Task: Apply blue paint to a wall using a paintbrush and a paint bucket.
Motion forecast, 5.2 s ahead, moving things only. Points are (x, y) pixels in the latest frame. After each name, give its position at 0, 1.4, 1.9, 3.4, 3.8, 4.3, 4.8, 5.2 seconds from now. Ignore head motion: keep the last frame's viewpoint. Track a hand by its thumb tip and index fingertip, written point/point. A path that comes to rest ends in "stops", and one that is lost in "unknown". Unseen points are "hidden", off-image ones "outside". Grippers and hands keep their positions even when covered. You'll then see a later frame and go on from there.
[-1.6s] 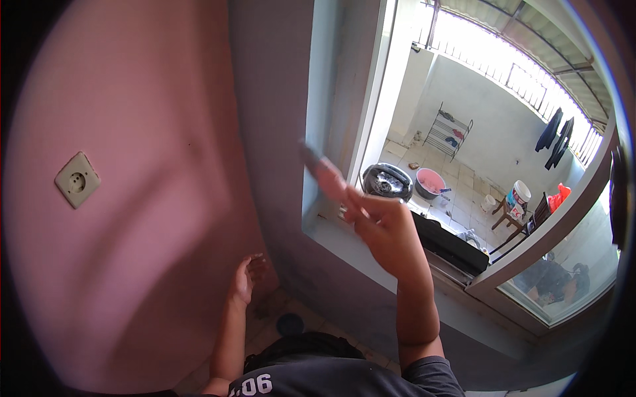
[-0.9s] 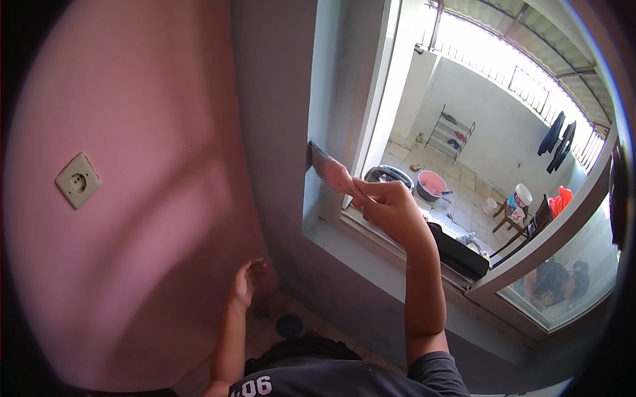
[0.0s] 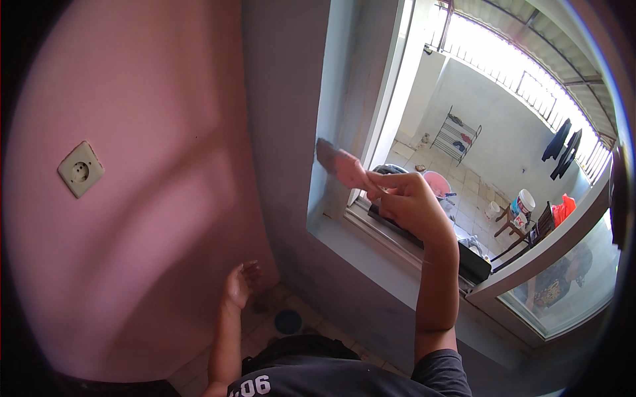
pink-handled paintbrush: (348, 170) (360, 126) (376, 123) (367, 122) (373, 130) (361, 127) (364, 125) (344, 170)
left hand: (241, 264)/(254, 263) (234, 262)/(247, 260) (237, 267)/(249, 264) (248, 266)/(260, 262) (261, 258)/(272, 256) stops
right hand: (367, 195)/(360, 179) (386, 164)/(380, 143) (399, 153)/(386, 135) (395, 158)/(387, 130) (403, 163)/(394, 135) (386, 158)/(374, 132) (394, 151)/(385, 121) (369, 183)/(360, 147)

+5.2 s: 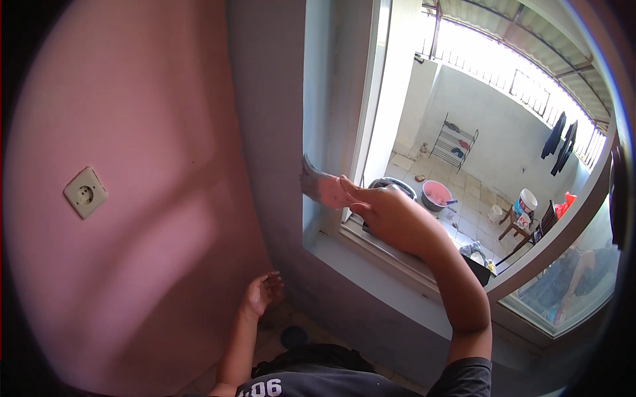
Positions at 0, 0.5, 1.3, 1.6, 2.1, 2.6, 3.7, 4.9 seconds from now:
pink-handled paintbrush: (332, 191) (330, 191) (351, 154) (331, 109) (337, 117) (321, 123) (348, 157) (316, 191)
left hand: (265, 276)/(276, 273) (265, 275)/(276, 273) (254, 265)/(266, 263) (255, 252)/(266, 250) (252, 250)/(259, 245) (258, 251)/(266, 245) (247, 280)/(253, 276) (261, 274)/(269, 272)
right hand: (357, 201)/(346, 168) (362, 207)/(348, 174) (386, 146)/(375, 148) (362, 141)/(353, 139) (371, 154)/(363, 147) (351, 160)/(353, 147) (359, 185)/(368, 184) (345, 208)/(347, 200)

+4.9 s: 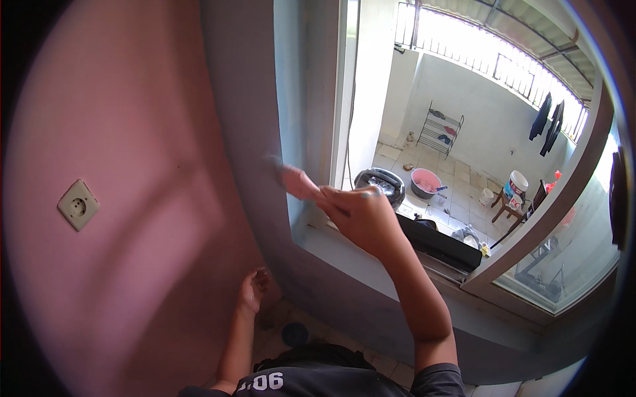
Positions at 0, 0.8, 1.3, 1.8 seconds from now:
pink-handled paintbrush: (297, 183) (312, 135) (321, 104) (337, 111)
left hand: (255, 271)/(262, 268) (253, 266)/(261, 263) (251, 264)/(259, 261) (235, 276)/(243, 273)
right hand: (327, 197)/(329, 190) (332, 161)/(338, 159) (349, 133)/(342, 160) (355, 146)/(368, 171)

